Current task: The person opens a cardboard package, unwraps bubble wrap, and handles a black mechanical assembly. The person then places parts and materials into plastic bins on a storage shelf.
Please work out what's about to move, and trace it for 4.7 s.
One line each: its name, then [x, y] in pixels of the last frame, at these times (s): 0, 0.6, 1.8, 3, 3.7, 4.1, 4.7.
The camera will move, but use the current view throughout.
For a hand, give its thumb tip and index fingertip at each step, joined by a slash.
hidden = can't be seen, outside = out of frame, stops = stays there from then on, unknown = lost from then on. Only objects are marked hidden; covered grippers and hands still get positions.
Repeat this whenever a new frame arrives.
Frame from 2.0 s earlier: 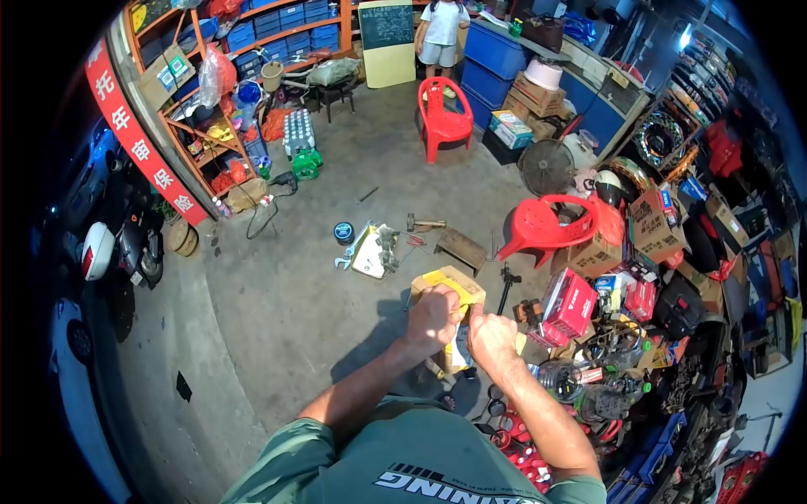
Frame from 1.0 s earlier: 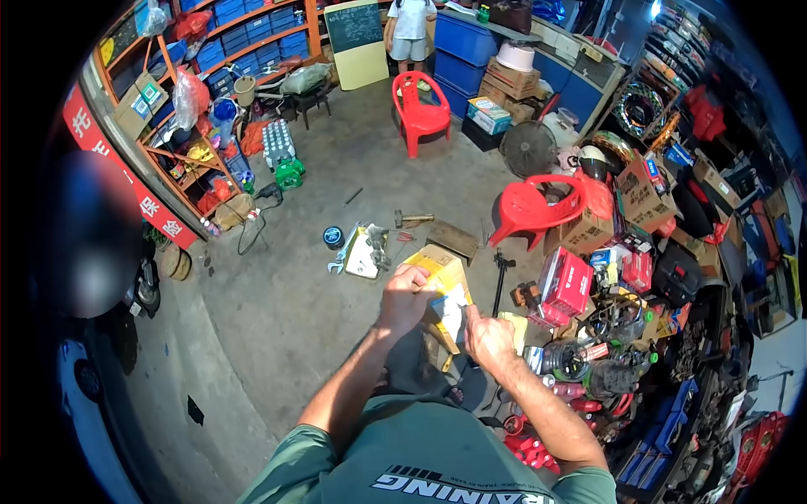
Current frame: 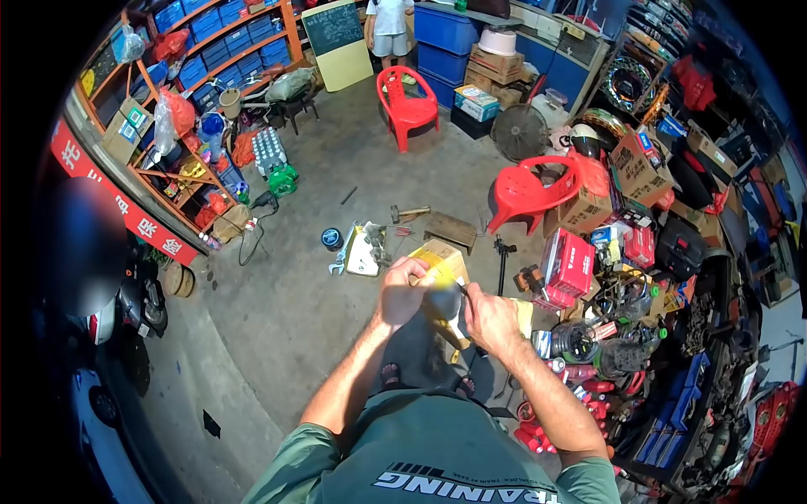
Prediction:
cardboard box with yellow tape: [443, 287] [448, 294] [472, 296] [464, 350] [465, 351] [459, 354] [470, 338]
utility knife: [463, 291] [464, 305] [494, 348] [499, 332] [501, 340] [501, 349] [504, 360]
left hand: [432, 278]/[423, 278] [439, 291]/[431, 290] [449, 273]/[444, 276] [470, 311]/[458, 310] [459, 327]/[458, 296] [443, 351]/[464, 316] [456, 327]/[458, 320]
right hand: [470, 302]/[475, 298] [470, 321]/[473, 308] [486, 370]/[487, 364] [496, 346]/[494, 345] [497, 351]/[496, 347] [492, 354]/[490, 352] [499, 363]/[498, 357]

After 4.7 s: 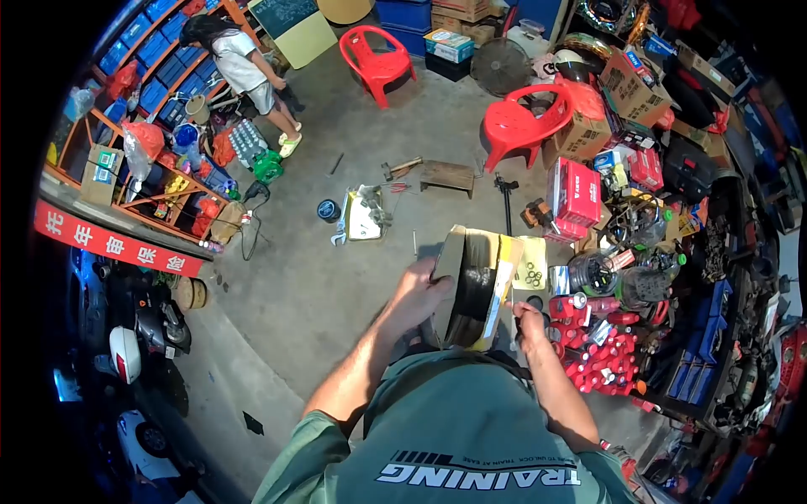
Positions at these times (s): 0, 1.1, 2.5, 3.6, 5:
cardboard box with yellow tape: [474, 290] [554, 333] [658, 393] [669, 428] [647, 348]
utility knife: [517, 306] [573, 423] [563, 487] hidden hidden
left hand: [452, 282]/[453, 274] [543, 324]/[547, 314] [662, 382]/[667, 376] [672, 425]/[673, 419] [644, 353]/[634, 337]
right hand: [513, 311]/[510, 304] [577, 424]/[575, 419] [561, 476]/[563, 475] [617, 472]/[616, 470] [658, 372]/[660, 367]

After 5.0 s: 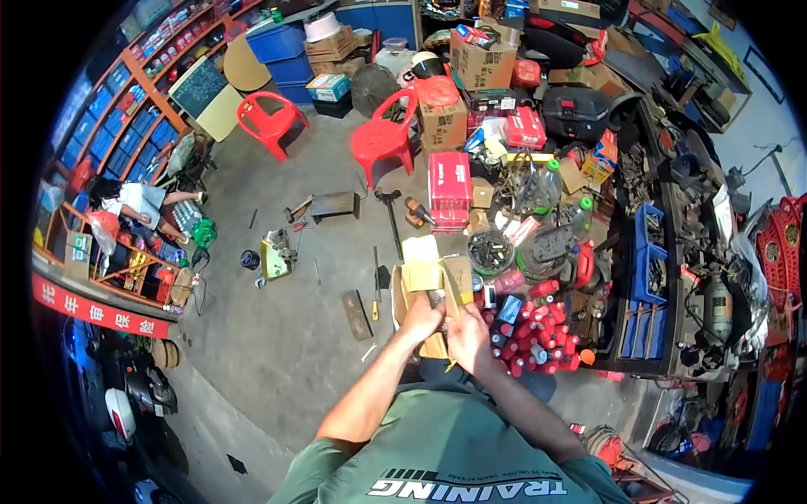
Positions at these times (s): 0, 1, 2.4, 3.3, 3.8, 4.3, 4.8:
cardboard box with yellow tape: [431, 296] [436, 338] [458, 321] [440, 309] [451, 303] [508, 319] [482, 277]
clear bubble wrap: hidden hidden hidden [359, 323] [349, 349] [339, 351] [348, 343]
right hand: [450, 322]/[455, 316] [487, 327]/[473, 319] [492, 323]/[506, 290] [488, 306]/[471, 295] [495, 300]/[466, 300] [534, 310]/[507, 307] [523, 287]/[496, 283]

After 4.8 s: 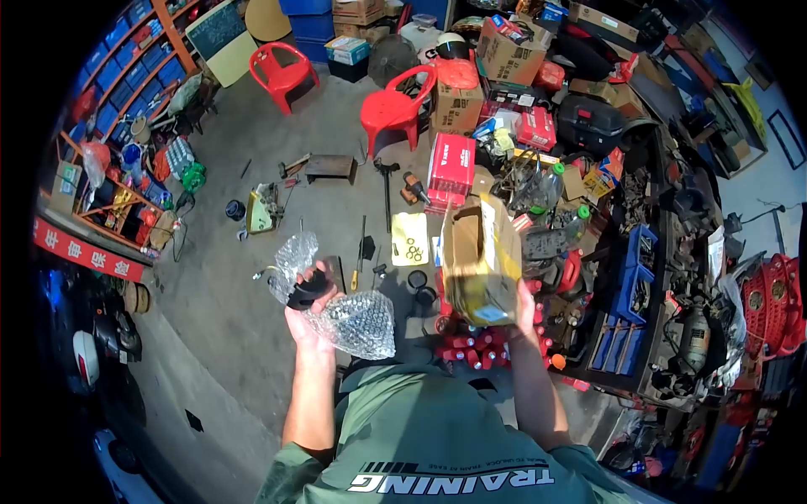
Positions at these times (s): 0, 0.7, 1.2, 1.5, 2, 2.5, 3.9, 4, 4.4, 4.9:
cardboard box with yellow tape: [482, 262] [471, 260] [457, 154] stops
clear bubble wrap: [340, 309] [349, 304] [343, 290] [359, 295] [378, 299] [381, 305] [378, 310] [379, 310] [375, 308] [373, 307]
small black switch housing: [309, 290] [340, 293] [354, 280] [383, 275] [405, 272] [406, 275] [393, 289] stops
left hand: [294, 278]/[306, 272] [325, 287]/[341, 274] [332, 275]/[342, 261] [351, 276]/[366, 267] [371, 283]/[386, 276] [378, 286]/[385, 282] [373, 287]/[382, 273] [372, 289]/[381, 272] [367, 291]/[374, 274] [375, 294]/[375, 277]
right hand: [522, 279]/[494, 271] [500, 258]/[482, 251] [388, 266]/[377, 244] [390, 278]/[386, 272] [430, 265]/[411, 273] [430, 266]/[417, 275] [406, 300]/[406, 270] [406, 301]/[405, 273] [404, 310]/[395, 297] [409, 306]/[399, 293]

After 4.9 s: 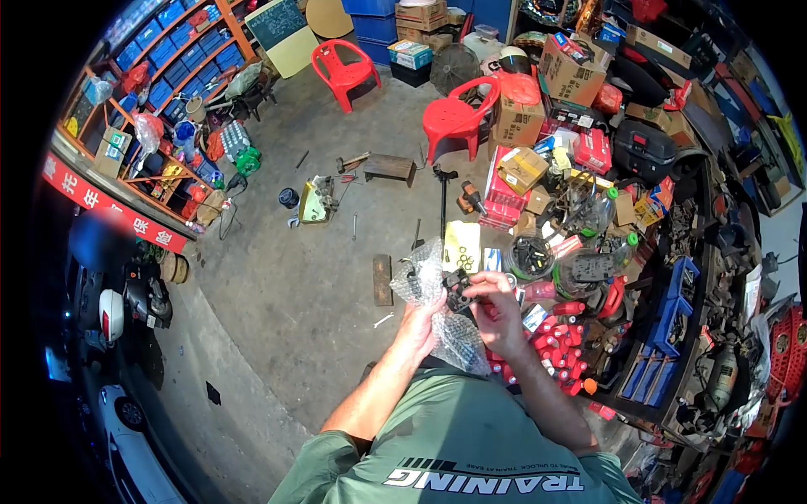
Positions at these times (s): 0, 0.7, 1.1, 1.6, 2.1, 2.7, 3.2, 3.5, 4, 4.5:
clear bubble wrap: [439, 306] [439, 310] [441, 312] [439, 307] [450, 293] [454, 313] [465, 300] [469, 307] [373, 295] [409, 325]
black brake lever assembly: hidden hidden hidden hidden hidden hidden [461, 302] [472, 308] [495, 281] [443, 284]
small black switch housing: [458, 289] [457, 285] [457, 285] [464, 281] [512, 288] [522, 317] [529, 340] [532, 352] [557, 346] [518, 341]
left hand: [444, 293]/[444, 278] [443, 293]/[449, 279] [445, 296]/[449, 283] [451, 292]/[453, 283] [461, 296]/[453, 272] [467, 321]/[471, 302] [418, 281]/[411, 262] [426, 277]/[424, 274] [316, 277]/[323, 281] [396, 280]/[411, 279]
right hand: [475, 309]/[469, 295] [461, 307]/[464, 271] [458, 307]/[461, 273] [467, 296]/[466, 268] [522, 262]/[509, 266] [468, 317]/[476, 314] [513, 310]/[511, 322] [517, 319]/[511, 323] [557, 310]/[547, 327] [511, 303]/[509, 319]

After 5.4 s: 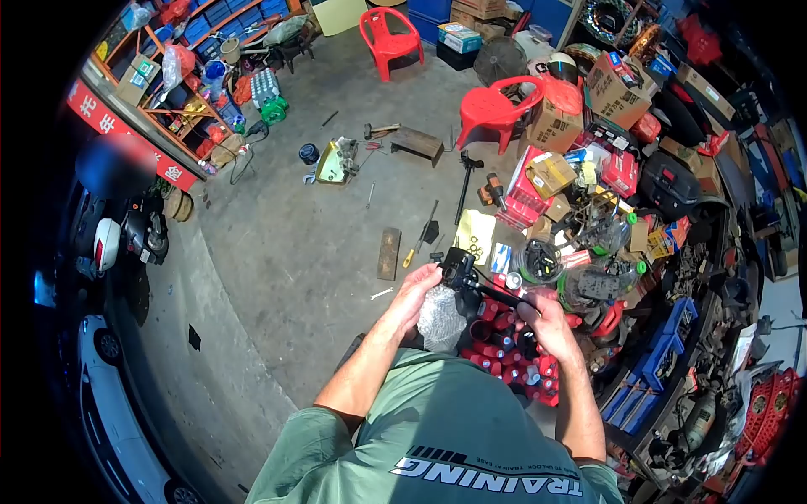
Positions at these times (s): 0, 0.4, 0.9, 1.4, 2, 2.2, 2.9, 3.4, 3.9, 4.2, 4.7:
clear bubble wrap: [440, 318] [433, 311] [445, 282] [448, 284] [431, 286] [427, 292] [432, 306] [434, 307] [428, 300] stops
black brake lever assembly: [469, 276] [468, 272] [481, 266] [482, 262] [460, 247] [453, 247] [454, 260] [454, 261] [449, 255] [452, 254] [446, 259]
small black switch housing: hidden hidden [514, 315] [516, 308] [546, 258] [544, 257] [508, 305] [508, 308] [509, 310] [510, 304] [497, 291]
left hand: [442, 272]/[447, 273] [441, 269]/[442, 266] [460, 275]/[452, 265] [463, 272]/[455, 259] [439, 256]/[436, 239] [433, 255]/[431, 244] [429, 266]/[440, 263] [431, 268]/[442, 262] [428, 260]/[435, 251] [428, 263]/[434, 253] [418, 265]/[424, 254]
right hand: [523, 308]/[520, 317] [519, 302]/[517, 312] [511, 288]/[503, 291] [514, 276]/[505, 277] [514, 261]/[510, 262] [512, 262]/[509, 263] [506, 270]/[499, 263] [507, 273]/[499, 264] [509, 275]/[499, 271] [515, 265]/[499, 270] [509, 267]/[492, 264]

